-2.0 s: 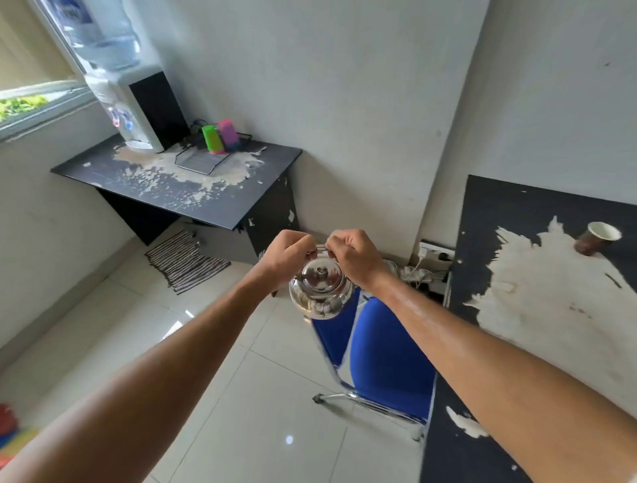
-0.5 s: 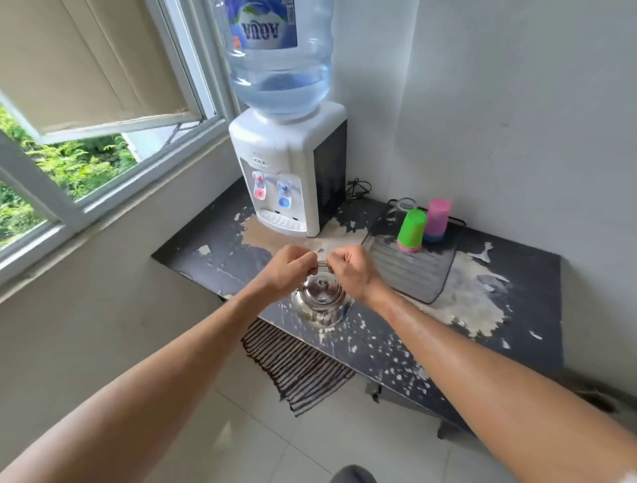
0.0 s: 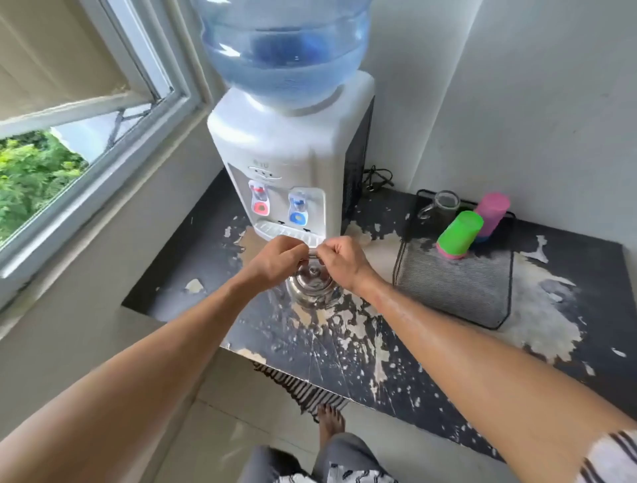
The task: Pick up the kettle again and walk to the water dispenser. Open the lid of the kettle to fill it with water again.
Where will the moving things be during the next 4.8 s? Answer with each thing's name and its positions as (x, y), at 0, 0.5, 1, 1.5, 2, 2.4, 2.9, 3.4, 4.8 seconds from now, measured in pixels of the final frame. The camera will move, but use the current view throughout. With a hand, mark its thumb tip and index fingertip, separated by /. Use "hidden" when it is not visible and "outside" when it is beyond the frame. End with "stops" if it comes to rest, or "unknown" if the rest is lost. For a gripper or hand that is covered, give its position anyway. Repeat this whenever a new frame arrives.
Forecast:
stainless steel kettle: (314, 283) (284, 268) (284, 271) (288, 273) (290, 273) (292, 272) (297, 271) stops
round steel kettle lid: (314, 273) (286, 261) (286, 265) (287, 268) (292, 264) (294, 263) (333, 253) (350, 294) (338, 301)
left hand: (307, 249)/(300, 267) (284, 242)/(273, 254) (291, 266)/(283, 271) (284, 292)/(290, 257) (291, 287)/(293, 252) (289, 286)/(293, 251) (303, 284)/(302, 250) (307, 296)/(306, 250) (288, 277)/(286, 276)
right hand: (317, 246)/(328, 263) (293, 243)/(295, 259) (295, 263)/(291, 273) (289, 283)/(294, 277) (290, 271)/(294, 261) (295, 266)/(299, 259) (336, 254)/(341, 255) (353, 298)/(358, 296) (301, 269)/(320, 260)

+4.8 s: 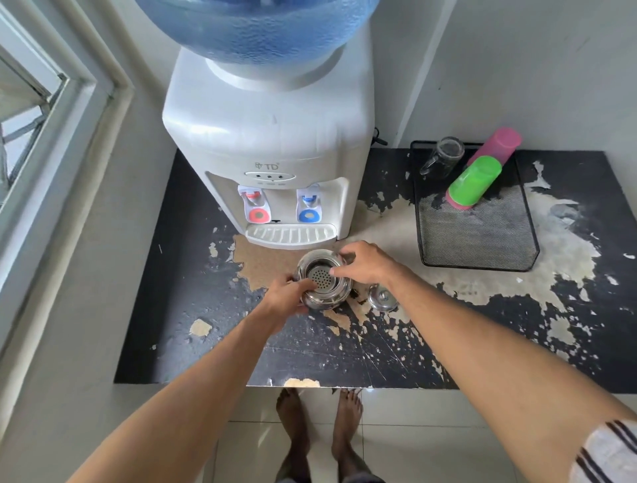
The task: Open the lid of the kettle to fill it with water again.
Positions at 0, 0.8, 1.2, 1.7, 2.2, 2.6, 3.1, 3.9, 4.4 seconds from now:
stainless steel kettle: (322, 279) (310, 246) (312, 244) (311, 244) stops
left hand: (315, 285)/(308, 284) (296, 246)/(296, 248) (296, 236)/(295, 244) (299, 231)/(296, 244) (295, 230)/(292, 243) stops
right hand: (329, 273)/(340, 253) (321, 225)/(335, 242) (335, 215)/(341, 224) (312, 212)/(333, 213) (314, 204)/(322, 210) stops

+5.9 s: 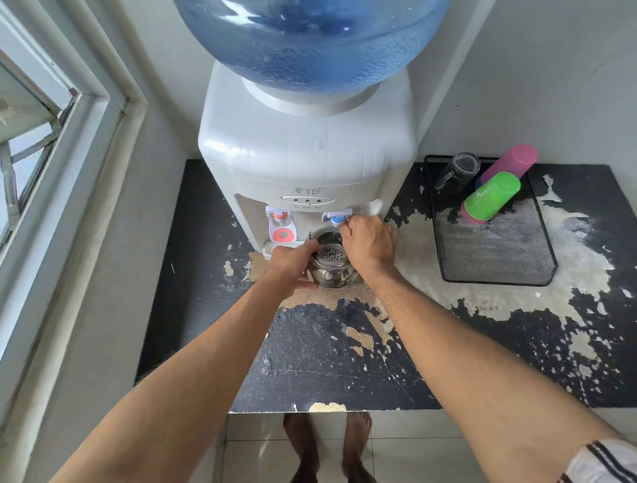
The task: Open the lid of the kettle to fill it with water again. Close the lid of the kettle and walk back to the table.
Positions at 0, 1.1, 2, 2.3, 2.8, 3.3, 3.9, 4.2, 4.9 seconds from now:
stainless steel kettle: (331, 262) (340, 289) (347, 308) (346, 309) (341, 311) (340, 310) (344, 312) (346, 310) (349, 317)
round steel kettle lid: hidden (410, 316) (417, 287) (377, 282) (349, 306) stops
left hand: (321, 249)/(314, 259) (326, 289)/(324, 290) (334, 303)/(320, 298) (320, 290)/(311, 283) (334, 305)/(322, 291) (335, 304)/(322, 289) (332, 330)/(336, 298) (334, 315)/(335, 302) (347, 284)/(344, 310)
right hand: (343, 219)/(348, 229) (398, 267)/(406, 282) (419, 289)/(419, 277) (377, 285)/(374, 275) (350, 307)/(343, 296) (353, 309)/(349, 304) (352, 343)/(350, 300) (358, 325)/(354, 304) (356, 305)/(359, 307)

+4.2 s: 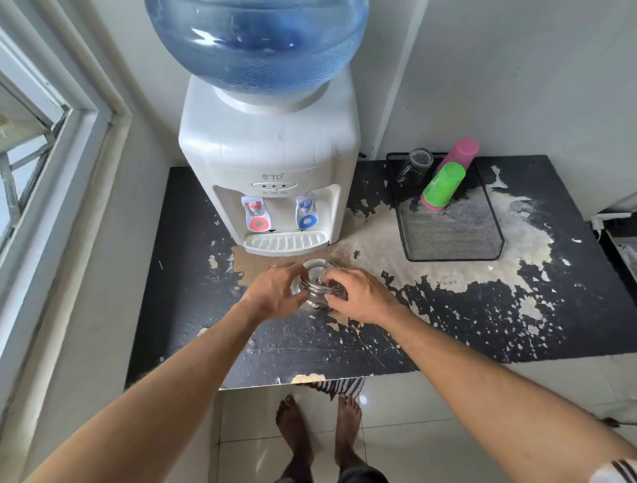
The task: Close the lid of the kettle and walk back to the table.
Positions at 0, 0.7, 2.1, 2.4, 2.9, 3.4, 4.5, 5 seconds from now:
stainless steel kettle: (317, 285) (319, 288) outside outside outside outside outside outside
round steel kettle lid: (318, 278) (321, 279) outside outside outside outside outside outside
left hand: (308, 290)/(308, 279) (316, 260)/(314, 281) outside outside outside outside outside outside
right hand: (328, 296)/(325, 279) (325, 279)/(328, 280) outside outside outside outside outside outside

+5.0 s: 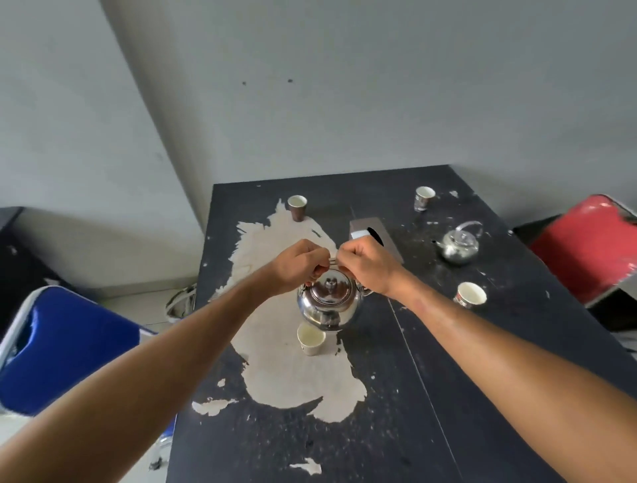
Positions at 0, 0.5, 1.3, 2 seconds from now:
stainless steel kettle: (329, 299) (297, 228) (292, 244) (294, 250)
round steel kettle lid: (330, 287) (297, 217) (290, 239) (294, 244)
left hand: (328, 258)/(317, 276) (291, 196)/(280, 201) (287, 226)/(283, 233) (293, 227)/(294, 236)
right hand: (336, 255)/(354, 273) (299, 191)/(314, 206) (290, 225)/(300, 236) (298, 230)/(297, 230)

